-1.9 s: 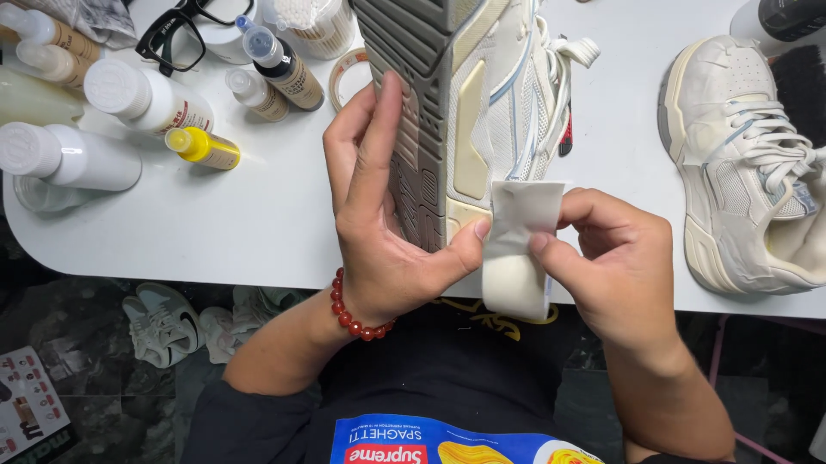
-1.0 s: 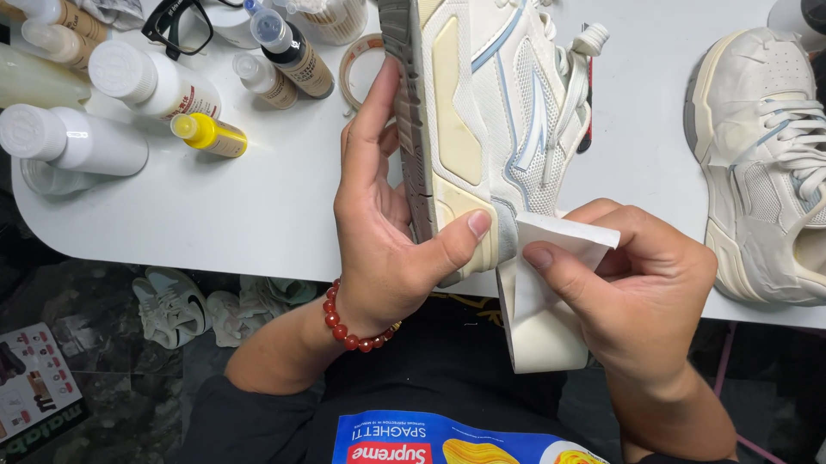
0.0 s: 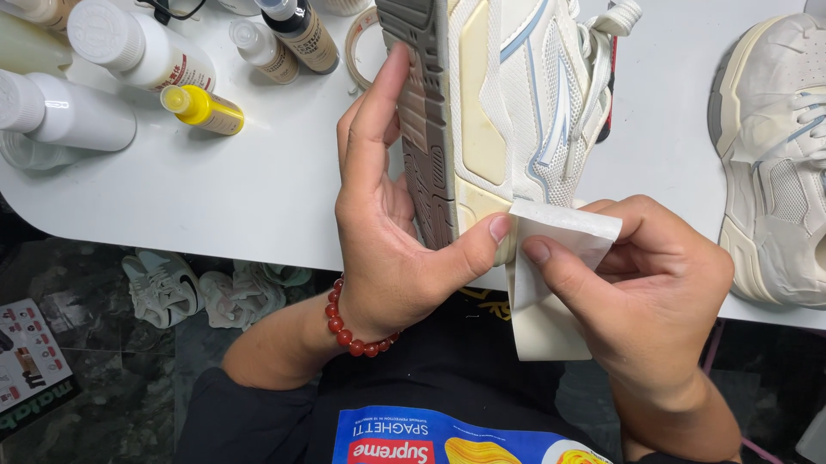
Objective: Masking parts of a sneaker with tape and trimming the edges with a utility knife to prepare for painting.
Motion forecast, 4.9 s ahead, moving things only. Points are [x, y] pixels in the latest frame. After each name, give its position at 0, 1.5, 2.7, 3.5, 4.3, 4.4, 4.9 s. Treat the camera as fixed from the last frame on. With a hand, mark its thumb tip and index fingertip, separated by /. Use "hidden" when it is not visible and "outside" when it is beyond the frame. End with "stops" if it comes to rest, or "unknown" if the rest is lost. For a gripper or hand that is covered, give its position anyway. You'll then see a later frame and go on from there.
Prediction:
white sneaker with cream sole and blue trim: [501, 110] [501, 124] [528, 91] [526, 111] [530, 120] [532, 120] [540, 121]
wide roll of white masking tape: [552, 316] [558, 299] [559, 285] [559, 286] [549, 292] stops
left hand: [500, 216]/[398, 72] [487, 216]/[406, 82] [548, 208]/[541, 171] [536, 176]/[527, 159] [540, 179]/[519, 169] [536, 181]/[518, 170] [523, 181]/[515, 171]
right hand: [542, 245]/[560, 227] [535, 242]/[568, 222] [537, 212]/[550, 210] [527, 205]/[544, 187] [521, 210]/[543, 198] stops

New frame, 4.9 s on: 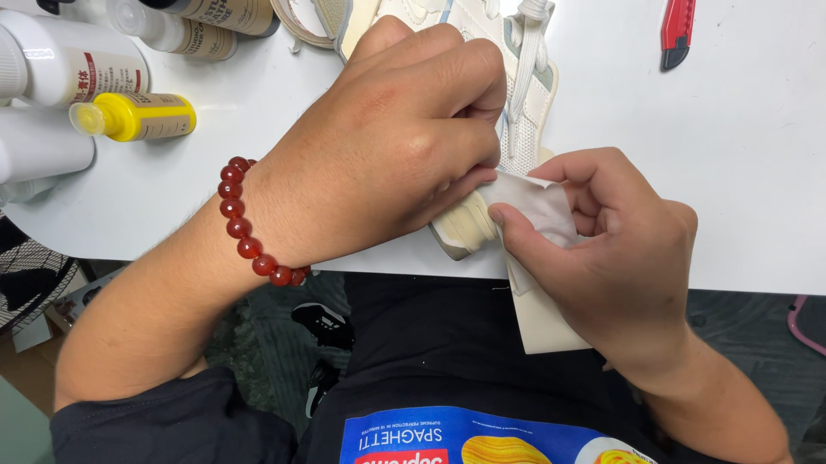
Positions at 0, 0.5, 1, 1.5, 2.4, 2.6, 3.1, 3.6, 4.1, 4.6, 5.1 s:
white sneaker with cream sole and blue trim: [497, 88] [480, 75] [481, 74] [451, 99] [448, 97] [452, 94] [455, 93] [464, 86] [462, 87] [460, 83] [460, 78]
left hand: [487, 178]/[467, 169] [481, 173]/[490, 148] [470, 172]/[485, 176] [488, 260]/[481, 220] [467, 262]/[464, 219] [466, 265]/[465, 225] [484, 276]/[456, 206] [489, 280]/[455, 204] [470, 266]/[481, 215] [467, 256]/[473, 222] [470, 235]/[475, 223]
right hand: [503, 205]/[540, 177] [501, 206]/[540, 174] [511, 212]/[544, 167] [503, 227]/[538, 173] [508, 223]/[535, 172] [512, 223]/[535, 170] [509, 220]/[534, 170] [512, 219]/[539, 173] [516, 217]/[540, 170] [521, 216]/[539, 172] [519, 210]/[544, 152]

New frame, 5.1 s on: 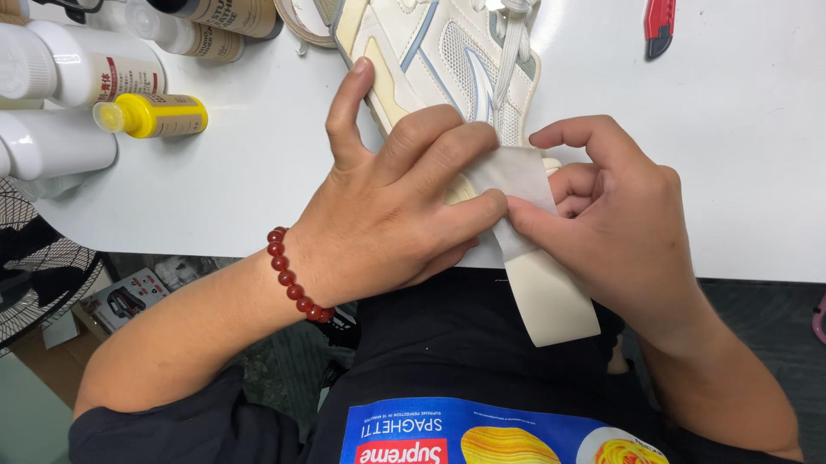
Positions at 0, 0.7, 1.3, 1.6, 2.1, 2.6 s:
white sneaker with cream sole and blue trim: [452, 77] [432, 86] [429, 101] [426, 116] [405, 122] [333, 266]
wide roll of white masking tape: [551, 299] [545, 298] [508, 320] [506, 347] [482, 340] outside
left hand: [465, 227]/[469, 213] [476, 233]/[450, 205] [461, 264]/[430, 226] [451, 294]/[423, 250] [425, 292]/[398, 275] [338, 433]/[294, 422]
right hand: [512, 202]/[535, 146] [505, 213]/[518, 147] [498, 261]/[511, 170] [503, 278]/[519, 184] [537, 259]/[546, 184] outside/[494, 428]

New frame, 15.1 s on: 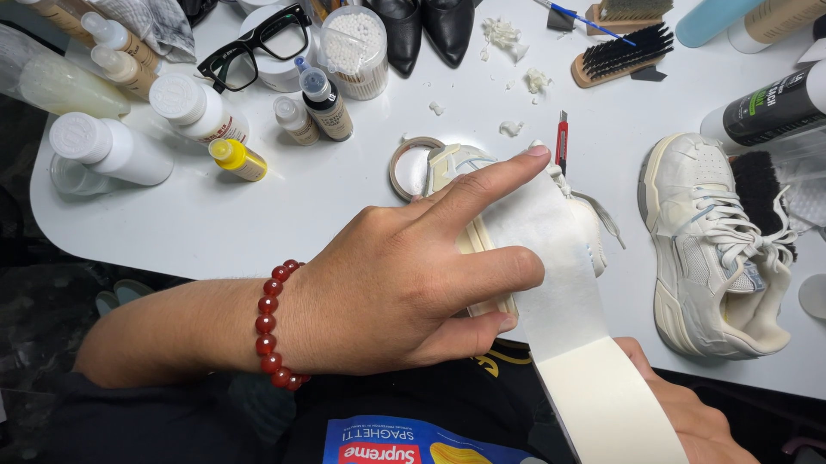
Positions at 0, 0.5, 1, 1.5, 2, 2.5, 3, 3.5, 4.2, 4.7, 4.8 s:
white sneaker with cream sole and blue trim: [523, 226] [524, 216] [530, 204] [552, 172] [551, 146] [531, 154] [535, 157] [546, 168] [549, 170] [549, 176] [544, 179]
wide roll of white masking tape: [607, 406] [608, 393] [608, 382] [607, 358] [601, 345] [590, 321] [605, 338] [613, 340] [618, 342] [602, 348] [600, 350]
left hand: [504, 320]/[516, 281] [494, 307]/[512, 271] [495, 294]/[507, 255] [512, 247]/[533, 200] [504, 228]/[527, 183] [493, 214]/[509, 141] [487, 223]/[496, 164] [503, 228]/[515, 173] [507, 225]/[512, 175] [498, 235]/[502, 201] [494, 237]/[501, 208]
right hand: outside/[754, 415] [618, 427]/[597, 367] [629, 449]/[611, 386] [640, 428]/[626, 354] [644, 402]/[601, 337] [612, 397]/[599, 333] [688, 393]/[671, 328] unknown

